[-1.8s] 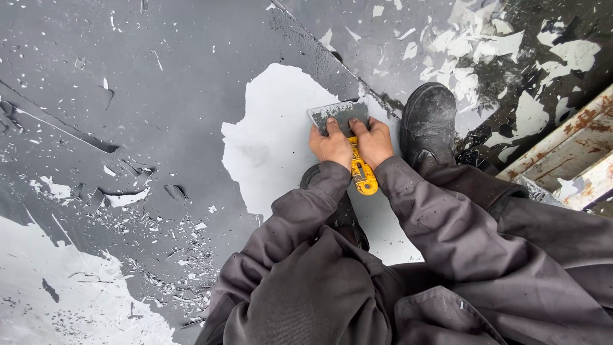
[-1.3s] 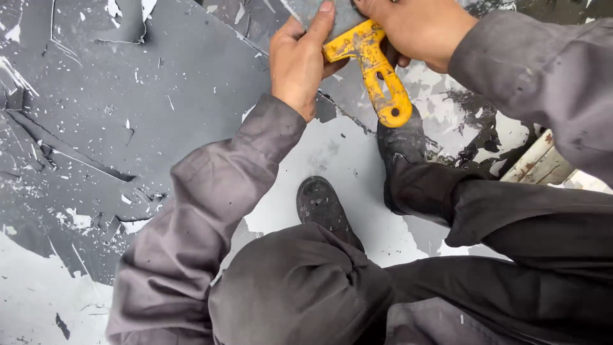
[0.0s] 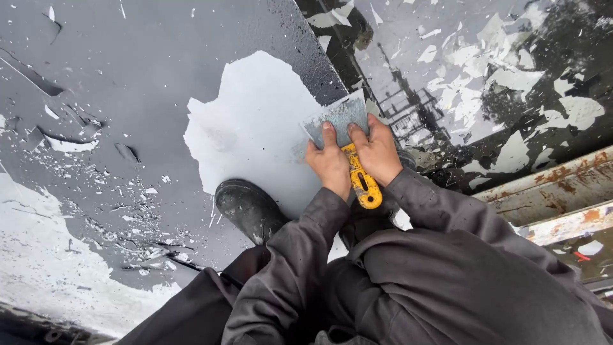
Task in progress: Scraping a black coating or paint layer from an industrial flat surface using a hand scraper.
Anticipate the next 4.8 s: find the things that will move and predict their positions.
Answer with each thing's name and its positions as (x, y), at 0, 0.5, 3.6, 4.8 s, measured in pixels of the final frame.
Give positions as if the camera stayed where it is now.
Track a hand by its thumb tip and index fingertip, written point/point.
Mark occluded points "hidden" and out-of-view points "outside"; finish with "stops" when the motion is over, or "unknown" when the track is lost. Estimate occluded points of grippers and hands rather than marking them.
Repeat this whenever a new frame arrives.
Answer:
yellow-handled paint scraper: (349, 150) (348, 175) (392, 145) (354, 177)
left hand: (322, 123)/(324, 126) (334, 145)/(334, 142) (358, 132)/(364, 120) (328, 144)/(343, 156)
right hand: (349, 122)/(347, 118) (356, 156)/(350, 154) (402, 144)/(394, 142) (357, 148)/(368, 135)

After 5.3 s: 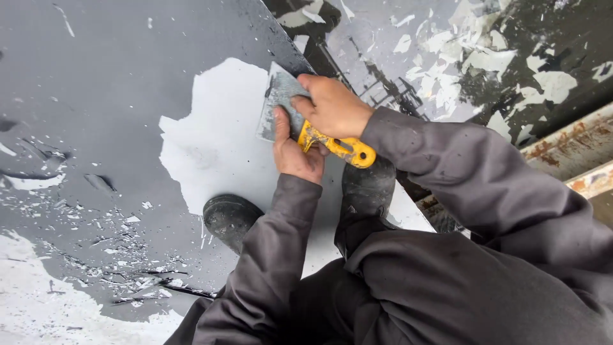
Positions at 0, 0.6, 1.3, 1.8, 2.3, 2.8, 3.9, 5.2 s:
yellow-handled paint scraper: (309, 132) (342, 161) (345, 150) (306, 102) (334, 157) (327, 151) (306, 129) (304, 91)
left hand: (280, 109)/(305, 105) (321, 132)/(325, 134) (322, 119)/(320, 120) (309, 62)/(302, 71) (321, 122)/(323, 124) (311, 115)/(310, 116) (288, 95)/(290, 96) (278, 49)/(289, 53)
right hand: (301, 99)/(305, 83) (342, 143)/(342, 134) (342, 129)/(340, 122) (321, 88)/(318, 91) (340, 138)/(339, 132) (330, 128)/(328, 126) (311, 106)/(310, 102) (305, 49)/(309, 45)

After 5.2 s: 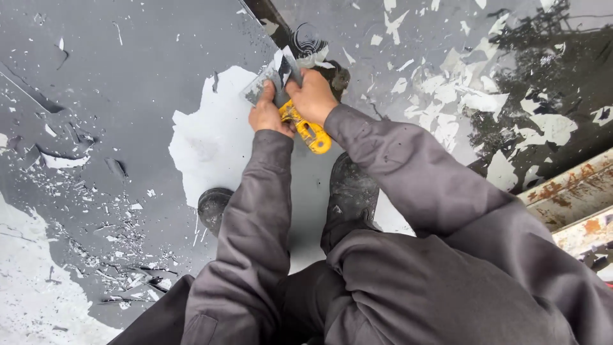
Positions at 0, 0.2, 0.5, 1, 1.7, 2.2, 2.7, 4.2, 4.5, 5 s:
yellow-handled paint scraper: (289, 109) (270, 40) (316, 109) (317, 149) (308, 156) (316, 135) (320, 116) (290, 23) (315, 67) (313, 85)
left hand: (265, 74)/(276, 78) (246, 6)/(255, 19) (288, 74)/(298, 82) (292, 121)/(300, 129) (298, 122)/(301, 123) (311, 103)/(313, 107) (295, 83)/(296, 88) outside/(254, 1) (298, 31)/(293, 26) (291, 70)/(294, 70)
right hand: (288, 74)/(293, 71) (270, 8)/(272, 10) (310, 80)/(313, 80) (312, 125)/(318, 121) (312, 136)/(311, 131) (321, 113)/(320, 114) (313, 81)/(316, 80) outside (318, 38)/(316, 43) (308, 61)/(311, 58)

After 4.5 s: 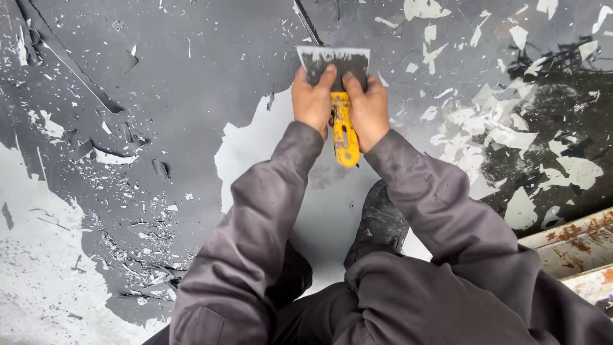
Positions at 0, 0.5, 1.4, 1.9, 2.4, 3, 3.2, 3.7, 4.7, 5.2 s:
yellow-handled paint scraper: (340, 100) (334, 115) (341, 90) (252, 104) (315, 161) (322, 125) (288, 69) (326, 111) (317, 43) (317, 146)
left hand: (329, 66)/(324, 60) (315, 98)/(317, 97) (311, 87)/(324, 78) (228, 91)/(247, 80) (294, 137)/(300, 134) (294, 98)/(301, 97) (257, 50)/(265, 53) (271, 117)/(268, 115) (215, 126)/(226, 123) (257, 144)/(266, 142)
right hand: (347, 75)/(343, 78) (332, 92)/(335, 89) (322, 72)/(327, 57) (238, 73)/(247, 60) (309, 133)/(312, 124) (313, 89)/(319, 90) (279, 34)/(285, 34) (320, 81)/(318, 74) (327, 22)/(331, 25) (313, 124)/(316, 116)

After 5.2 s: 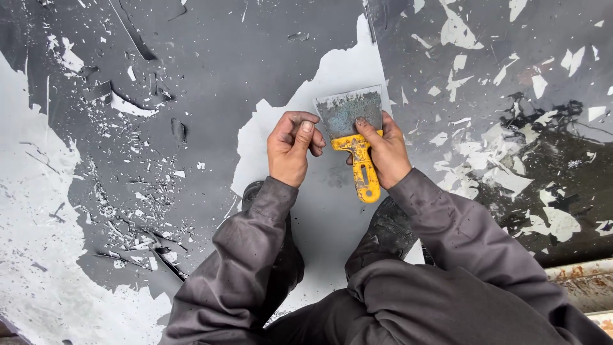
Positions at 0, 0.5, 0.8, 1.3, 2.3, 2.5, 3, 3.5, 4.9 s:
yellow-handled paint scraper: (357, 142) (357, 145) (367, 144) (467, 122) (345, 151) (349, 145) (322, 45) (325, 153) (352, 144)
left hand: (304, 121)/(312, 122) (324, 133)/(330, 129) (317, 89)/(334, 107) (396, 23)/(415, 27) (325, 127)/(332, 130) (331, 123)/(337, 129) (294, 49)/(301, 64) (302, 132)/(310, 130) (327, 115)/(335, 123)
right hand: (362, 119)/(363, 114) (359, 129)/(360, 126) (367, 131)/(368, 130) (486, 106)/(483, 106) (349, 143)/(359, 129) (353, 135)/(363, 123) (319, 53)/(328, 36) (320, 139)/(327, 128) (349, 119)/(351, 112)

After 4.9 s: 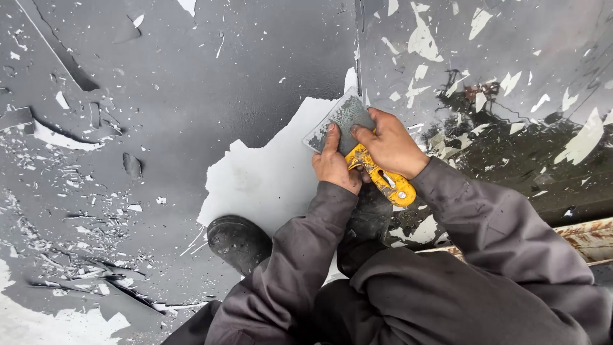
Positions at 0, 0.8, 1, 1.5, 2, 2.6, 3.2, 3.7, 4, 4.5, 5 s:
yellow-handled paint scraper: (359, 154) (329, 145) (320, 132) (340, 151) (343, 143) (314, 112) (345, 157) (310, 152) (235, 86) (302, 171) (230, 86)
left hand: (333, 123)/(336, 130) (317, 106)/(316, 108) (315, 87)/(315, 90) (331, 109)/(334, 110) (324, 108)/(329, 111) (318, 71)/(319, 77) (326, 122)/(333, 118) (271, 129)/(286, 130) (190, 56)/(209, 56) (272, 148)/(279, 148) (207, 81)/(216, 82)
right hand: (358, 129)/(356, 120) (337, 124)/(332, 123) (332, 104)/(330, 104) (350, 126)/(349, 124) (350, 121)/(347, 118) (331, 94)/(328, 93) (353, 130)/(354, 120) (298, 125)/(305, 116) (223, 54)/(225, 51) (293, 156)/(294, 141) (227, 89)/(233, 78)

